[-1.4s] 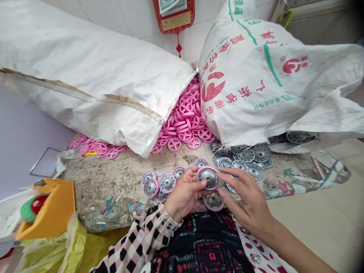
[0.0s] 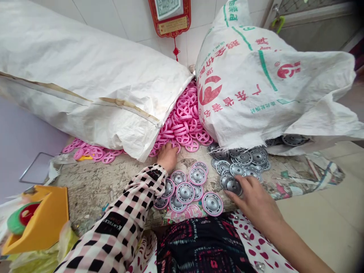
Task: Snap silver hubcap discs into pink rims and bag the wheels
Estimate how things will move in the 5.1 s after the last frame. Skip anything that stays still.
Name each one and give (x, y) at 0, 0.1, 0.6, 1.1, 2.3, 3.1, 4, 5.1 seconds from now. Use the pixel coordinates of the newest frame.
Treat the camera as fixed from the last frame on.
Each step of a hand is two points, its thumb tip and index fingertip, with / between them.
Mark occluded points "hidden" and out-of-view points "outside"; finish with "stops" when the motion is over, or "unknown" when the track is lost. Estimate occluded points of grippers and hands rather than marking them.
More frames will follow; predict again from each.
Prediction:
pink spoked rim: hidden (174, 150) (199, 178) (196, 186) (204, 190) (163, 188) (190, 203) (151, 211)
silver hubcap disc: (232, 186) (231, 186) (228, 184) (197, 185) (204, 191) (163, 188) (190, 204) (151, 212)
pink and silver wheel: (212, 203) (212, 203) (212, 203) (212, 203) (212, 203) (212, 207) (201, 177) (199, 173)
left hand: (175, 154)/(178, 153) (177, 155)/(179, 155) (194, 174)/(191, 175) (209, 193)/(202, 183) (213, 203)/(202, 188) (165, 187)/(165, 180) (192, 207)/(189, 196) (156, 214)/(149, 204)
right hand: (230, 189)/(234, 178) (229, 191)/(233, 179) (225, 192)/(226, 175) (206, 198)/(197, 181) (208, 188)/(201, 179) (211, 211)/(210, 202) (196, 178)/(196, 166) (196, 182)/(195, 169)

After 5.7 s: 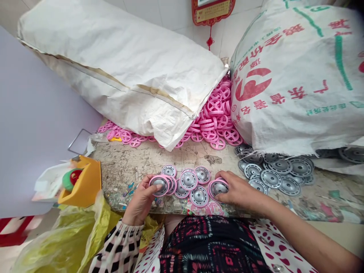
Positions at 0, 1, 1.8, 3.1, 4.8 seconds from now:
pink spoked rim: (159, 186) (168, 197) (184, 186) (186, 177) hidden
silver hubcap disc: (159, 186) (168, 198) (184, 186) (185, 177) hidden
pink and silver wheel: (219, 188) (218, 206) (221, 190) (212, 183) hidden
left hand: (163, 185)/(157, 179) (172, 197)/(165, 193) (187, 189)/(184, 170) (184, 173)/(191, 166) (146, 179)/(161, 173)
right hand: (217, 197)/(216, 183) (221, 214)/(207, 197) (212, 194)/(210, 175) (203, 182)/(205, 168) (167, 213)/(164, 190)

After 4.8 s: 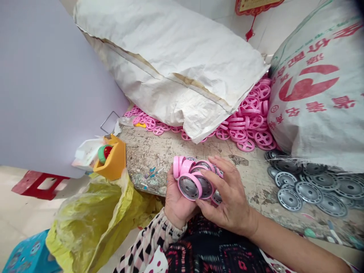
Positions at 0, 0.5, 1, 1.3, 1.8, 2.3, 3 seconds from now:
pink and silver wheel: (198, 183) (198, 183) (198, 183) (198, 183) (194, 181) (191, 179) (185, 176)
pink and silver wheel: (219, 195) (219, 195) (219, 195) (219, 195) (227, 185) (226, 171) hidden
left hand: (176, 163)/(192, 160) (78, 195)/(80, 203) (104, 196)/(97, 194) (180, 187)/(180, 178) (201, 188)/(201, 174) (195, 169)/(196, 153) (183, 164)/(191, 163)
right hand: (199, 198)/(201, 174) (199, 203)/(195, 186) (226, 188)/(223, 176) (219, 200)/(222, 187) (227, 191)/(226, 176) (223, 177)/(218, 161) (206, 174)/(204, 162)

